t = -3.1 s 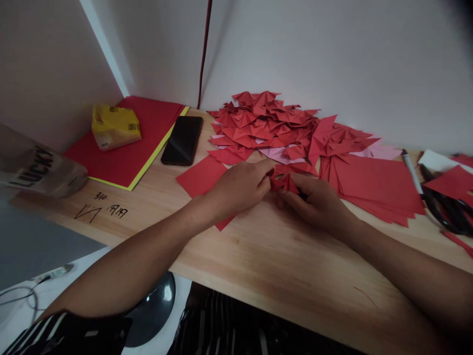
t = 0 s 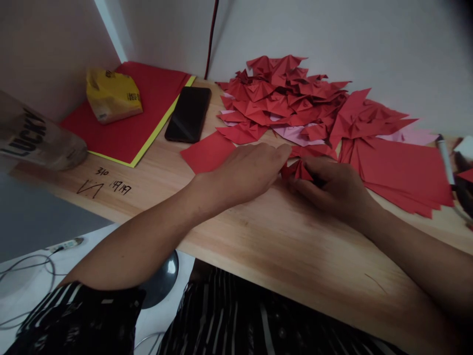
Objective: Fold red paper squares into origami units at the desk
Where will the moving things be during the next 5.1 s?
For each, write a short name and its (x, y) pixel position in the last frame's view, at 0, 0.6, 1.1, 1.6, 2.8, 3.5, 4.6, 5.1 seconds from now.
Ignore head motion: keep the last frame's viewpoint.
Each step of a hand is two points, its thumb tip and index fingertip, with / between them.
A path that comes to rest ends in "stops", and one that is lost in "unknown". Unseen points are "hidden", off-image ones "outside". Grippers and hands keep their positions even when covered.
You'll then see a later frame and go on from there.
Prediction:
folded red paper origami unit: (299, 167) (300, 167) (300, 167) (299, 167) (299, 166) (304, 164) (312, 154) (313, 154)
left hand: (276, 166)/(282, 165) (276, 163)/(281, 162) (277, 165)/(279, 164) (276, 164)/(281, 163) (279, 166)/(284, 164) (283, 169)/(289, 172) (288, 161)/(302, 162) (286, 159)/(302, 158)
right hand: (295, 180)/(302, 188) (294, 180)/(302, 189) (294, 180)/(301, 189) (295, 181)/(301, 189) (294, 180)/(302, 189) (298, 178)/(302, 187) (302, 166)/(298, 163) (304, 166)/(305, 176)

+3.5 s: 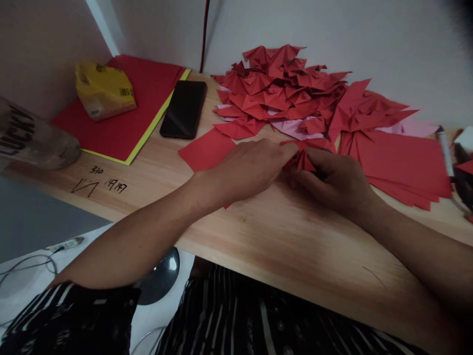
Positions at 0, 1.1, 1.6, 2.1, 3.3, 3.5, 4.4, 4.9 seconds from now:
folded red paper origami unit: (302, 158) (311, 148) (311, 147) (301, 145) (285, 150) (287, 147) (292, 152) (294, 150)
left hand: (280, 164)/(287, 167) (286, 156)/(300, 156) (284, 153)/(300, 152) (271, 143)/(291, 142) (263, 138)/(281, 144) (271, 140)/(287, 143) (281, 160)/(287, 161) (283, 162)/(282, 167)
right hand: (296, 172)/(300, 182) (300, 160)/(296, 158) (302, 161)/(303, 170) (299, 157)/(302, 148) (294, 164)/(290, 166) (294, 166)/(289, 171) (291, 170)/(289, 177) (290, 170)/(289, 177)

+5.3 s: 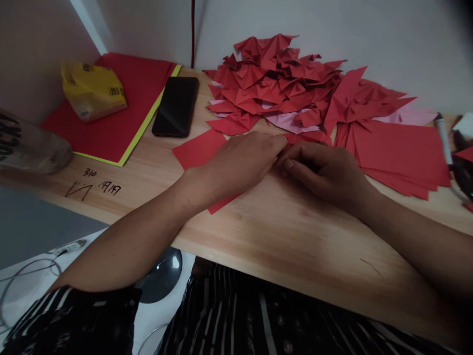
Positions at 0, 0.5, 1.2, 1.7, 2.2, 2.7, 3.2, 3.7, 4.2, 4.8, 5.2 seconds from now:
folded red paper origami unit: (287, 145) (289, 144) (288, 145) (289, 144) (288, 144) (288, 144) (289, 144) (290, 143) (288, 144) (288, 144) (296, 137)
left hand: (276, 153)/(275, 161) (277, 156)/(275, 161) (275, 156)/(275, 163) (275, 156)/(276, 162) (274, 156)/(276, 164) (275, 156)/(276, 163) (274, 158)/(276, 163) (276, 159)/(274, 164) (277, 161)/(275, 166) (276, 145)/(279, 154) (287, 142)/(288, 151)
right hand: (285, 165)/(284, 172) (285, 165)/(284, 172) (285, 164)/(284, 172) (284, 165)/(283, 172) (285, 165)/(285, 172) (284, 166)/(284, 173) (285, 165)/(283, 173) (286, 166)/(284, 172) (287, 166)/(284, 172) (289, 159)/(286, 165) (296, 148)/(301, 155)

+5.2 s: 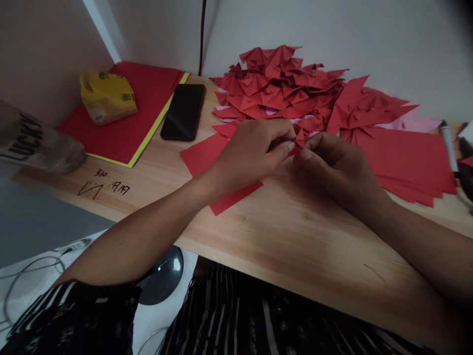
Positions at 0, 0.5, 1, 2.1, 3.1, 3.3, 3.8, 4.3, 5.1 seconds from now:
folded red paper origami unit: (299, 142) (302, 143) (307, 145) (307, 144) (315, 141) (315, 142) (308, 143) (310, 141) (304, 139)
left hand: (290, 147)/(291, 155) (302, 154)/(290, 164) (298, 152)/(300, 159) (300, 153)/(286, 167) (305, 139)/(282, 160) (301, 142)/(282, 161) (299, 154)/(286, 165) (301, 154)/(285, 163) (295, 150)/(285, 163)
right hand: (299, 153)/(304, 160) (298, 157)/(306, 161) (299, 160)/(296, 168) (301, 159)/(300, 174) (308, 153)/(306, 156) (311, 153)/(308, 151) (299, 155)/(299, 159) (299, 154)/(299, 162) (294, 158)/(296, 171)

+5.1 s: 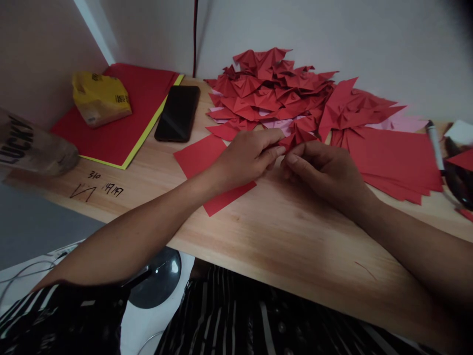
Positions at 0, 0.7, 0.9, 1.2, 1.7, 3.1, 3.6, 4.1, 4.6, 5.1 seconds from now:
folded red paper origami unit: (295, 140) (298, 145) (299, 144) (299, 145) (297, 147) (293, 151) stops
left hand: (286, 151)/(277, 163) (294, 151)/(277, 168) (293, 149)/(279, 167) (294, 152)/(274, 169) (292, 161)/(275, 169) (286, 164)/(277, 171) (283, 169)/(276, 173) stops
right hand: (286, 159)/(288, 171) (286, 158)/(291, 163) (290, 157)/(288, 162) (288, 156)/(288, 162) (292, 158)/(290, 168) (291, 162)/(289, 170) (289, 164)/(283, 168) (289, 164)/(284, 167) (289, 163)/(286, 171) (289, 164)/(286, 171)

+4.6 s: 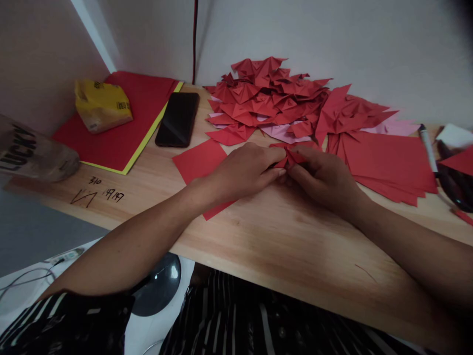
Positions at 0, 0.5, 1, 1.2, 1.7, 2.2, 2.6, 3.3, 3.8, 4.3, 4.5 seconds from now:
left hand: (281, 170)/(273, 177) (281, 172)/(273, 176) (279, 178)/(275, 176) (278, 176)/(274, 176) (279, 172)/(274, 174) (280, 173)/(274, 174) (280, 173)/(275, 173) (279, 173)/(274, 175) (282, 168)/(271, 175) (279, 162)/(275, 167) (281, 160)/(278, 164)

